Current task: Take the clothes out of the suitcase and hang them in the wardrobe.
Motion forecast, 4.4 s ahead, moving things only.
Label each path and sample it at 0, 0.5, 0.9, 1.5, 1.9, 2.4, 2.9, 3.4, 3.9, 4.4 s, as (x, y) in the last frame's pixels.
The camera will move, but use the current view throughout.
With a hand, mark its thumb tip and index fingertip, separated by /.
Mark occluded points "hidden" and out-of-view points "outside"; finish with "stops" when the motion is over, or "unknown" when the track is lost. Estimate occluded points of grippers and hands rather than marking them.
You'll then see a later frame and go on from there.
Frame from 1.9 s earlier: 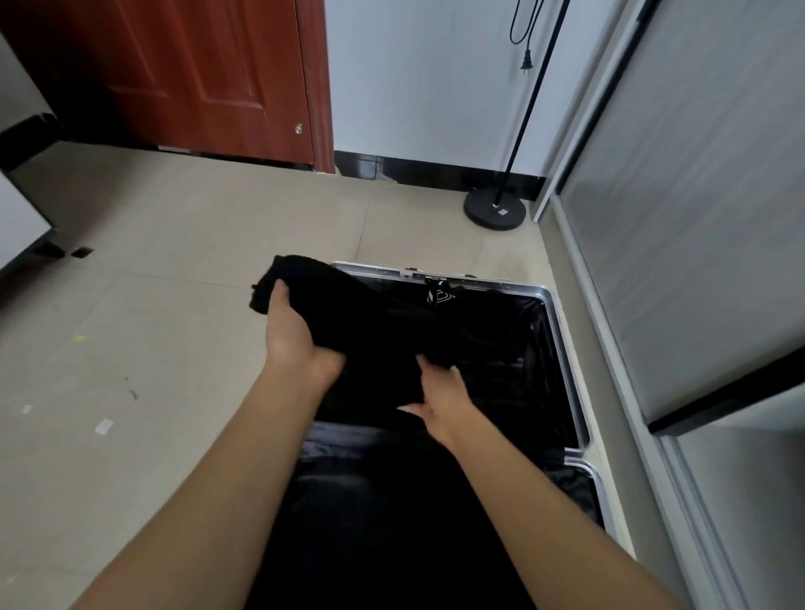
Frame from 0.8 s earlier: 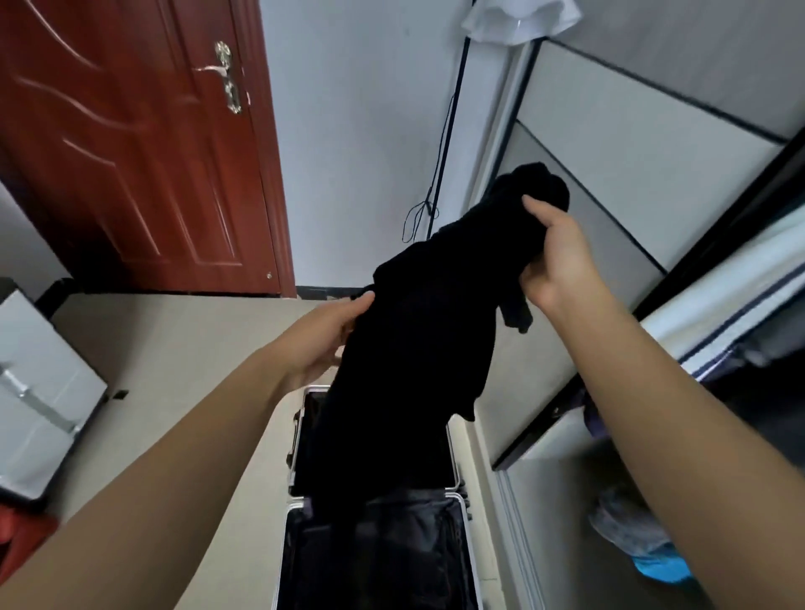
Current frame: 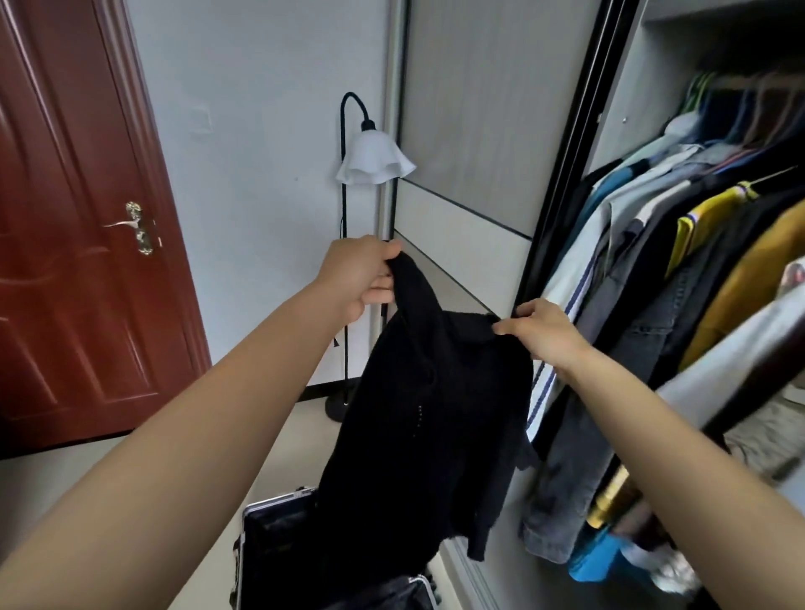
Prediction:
plain black sweater: (421, 440) (443, 446) (460, 489) (516, 503) (598, 450) (770, 434) (751, 407) (689, 415) (575, 492) (447, 509)
blue wire hanger: hidden hidden hidden hidden hidden outside outside outside outside (640, 335)
left hand: (398, 249)/(402, 257) (432, 284)/(437, 295) (418, 388)/(422, 376) (505, 350)/(506, 367) (619, 311)/(637, 312) (798, 276)/(794, 288) outside (726, 290)/(702, 294) (605, 344)/(588, 364) (454, 374)/(466, 384)
right hand: (493, 325)/(505, 318) (502, 343)/(498, 353) (479, 381)/(493, 396) (556, 426)/(578, 426) (742, 398)/(737, 398) outside outside outside outside (681, 317)/(664, 344)

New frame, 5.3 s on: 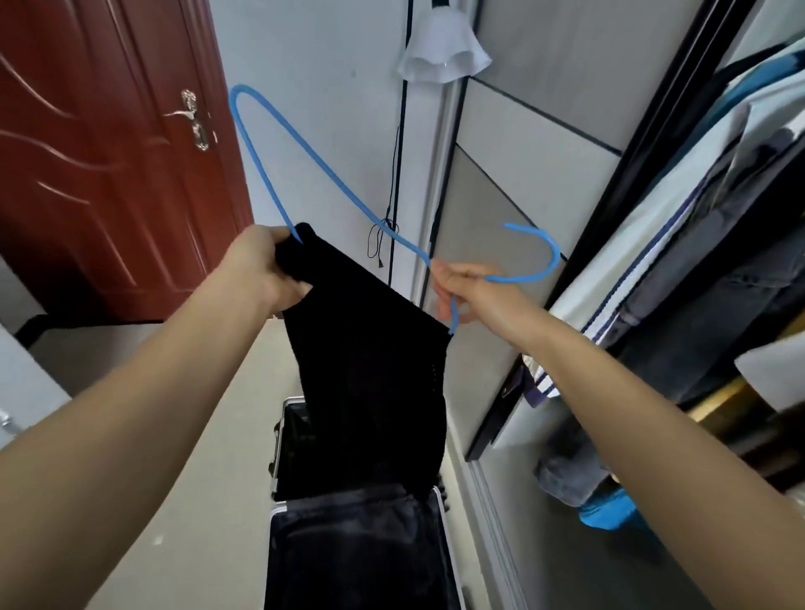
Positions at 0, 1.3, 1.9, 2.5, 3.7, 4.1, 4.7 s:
plain black sweater: (371, 377) (368, 387) (370, 377) (363, 377) (343, 382) (336, 378) (397, 411)
blue wire hanger: (396, 252) (407, 294) (413, 271) (433, 282) (402, 273) (421, 289) (427, 308)
left hand: (303, 237)/(310, 236) (258, 227)/(288, 266) (255, 246)/(286, 291) (283, 258)/(279, 271) (228, 322)/(230, 331) (251, 282)/(278, 302) (195, 315)/(201, 295)
right hand: (431, 261)/(449, 298) (439, 306)/(426, 314) (434, 273)/(449, 295) (446, 282)/(449, 302) (410, 285)/(404, 270) (431, 278)/(433, 285) (428, 292)/(435, 301)

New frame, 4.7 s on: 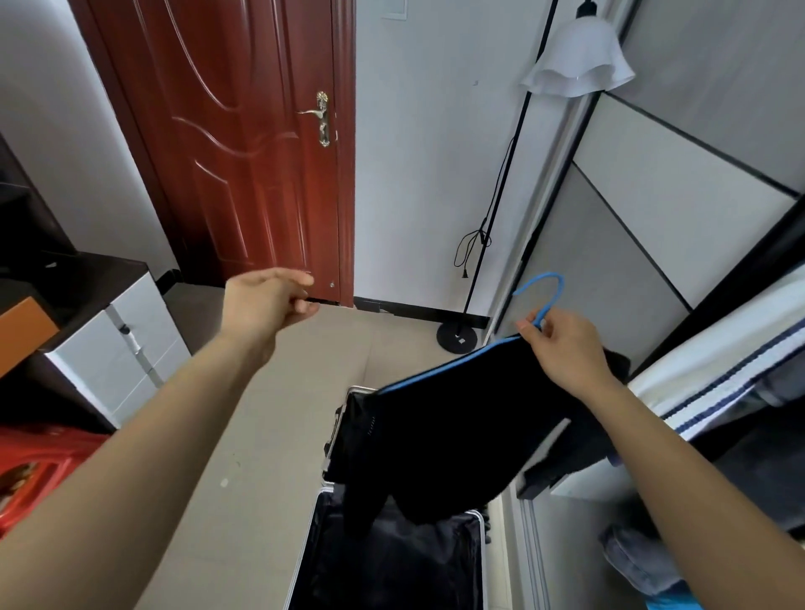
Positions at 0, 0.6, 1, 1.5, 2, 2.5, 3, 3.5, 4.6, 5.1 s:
plain black sweater: (465, 434) (468, 412) (453, 431) (455, 415) (462, 381) (470, 393) (451, 404) (448, 377) (618, 540) outside
blue wire hanger: (518, 336) (534, 321) (521, 342) (529, 315) (546, 282) (576, 289) (553, 270) (549, 246) (752, 371) hidden
left hand: (300, 300)/(308, 284) (404, 371)/(401, 368) (354, 366)/(374, 357) (406, 307)/(427, 303) (365, 346)/(337, 330) (330, 268)/(336, 296) (427, 301)/(389, 319) (441, 244)/(399, 269) (656, 331)/(594, 339) outside
right hand: (521, 318)/(526, 329) (540, 298)/(554, 314) (523, 320)/(533, 328) (517, 296)/(527, 305) (548, 259)/(549, 277) (572, 266)/(582, 286) (544, 240)/(554, 257) (612, 349)/(616, 355) (761, 420)/(784, 457) unknown

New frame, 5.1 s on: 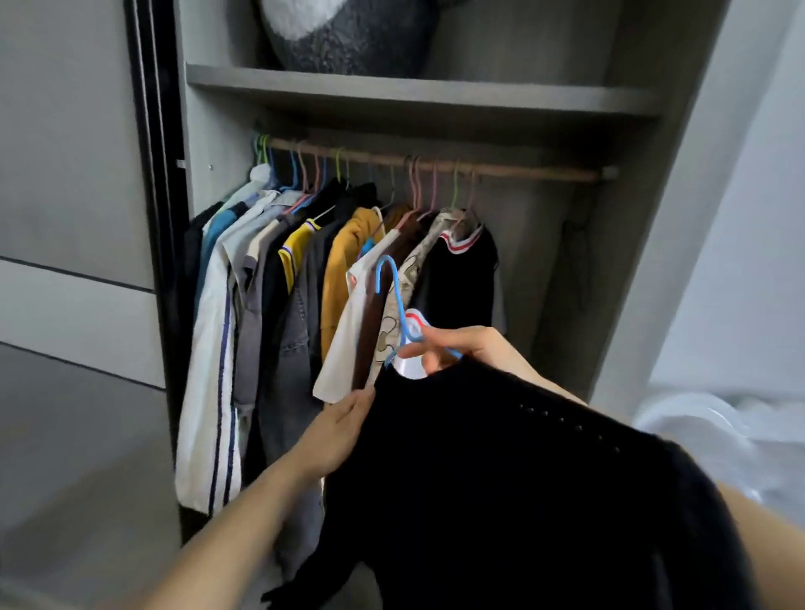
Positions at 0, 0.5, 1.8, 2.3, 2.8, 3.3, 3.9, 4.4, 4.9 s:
plain black sweater: (503, 503) (544, 373) (462, 332) stops
blue wire hanger: (406, 340) (535, 212) (477, 216) stops
left hand: (373, 390)/(388, 394) (487, 297)/(478, 286) (387, 317)/(385, 280) outside outside outside outside outside outside
right hand: (421, 332)/(402, 352) (524, 235)/(522, 234) (426, 220)/(431, 207) (194, 541)/(198, 517) outside outside outside outside outside

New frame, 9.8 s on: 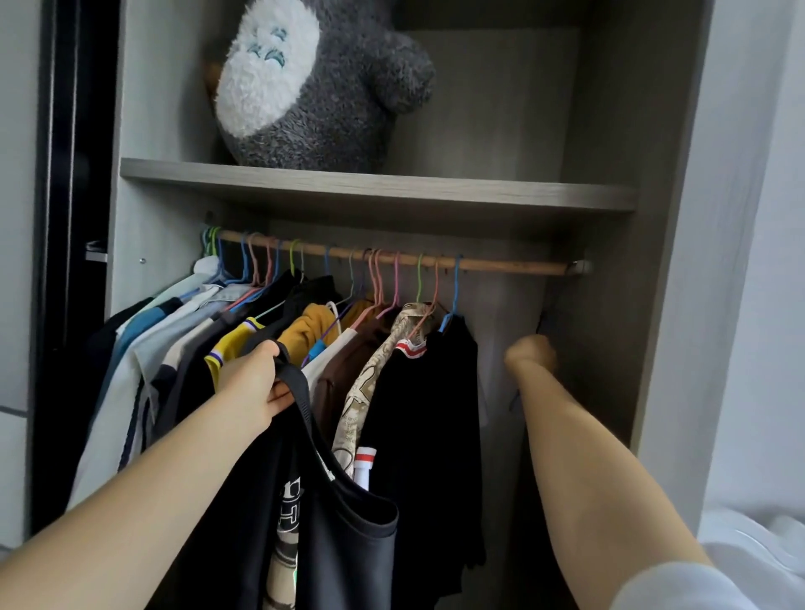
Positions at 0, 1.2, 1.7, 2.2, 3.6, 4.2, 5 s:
black sweatshirt with graphic print: (308, 516) outside outside outside outside outside outside
purple wire hanger: (535, 352) (417, 444) (206, 402) outside outside outside (4, 560)
left hand: (279, 344)/(284, 353) (128, 447)/(126, 456) outside outside outside outside outside
right hand: (522, 353)/(535, 351) (404, 372)/(424, 429) (257, 373)/(229, 410) (19, 519)/outside outside outside outside

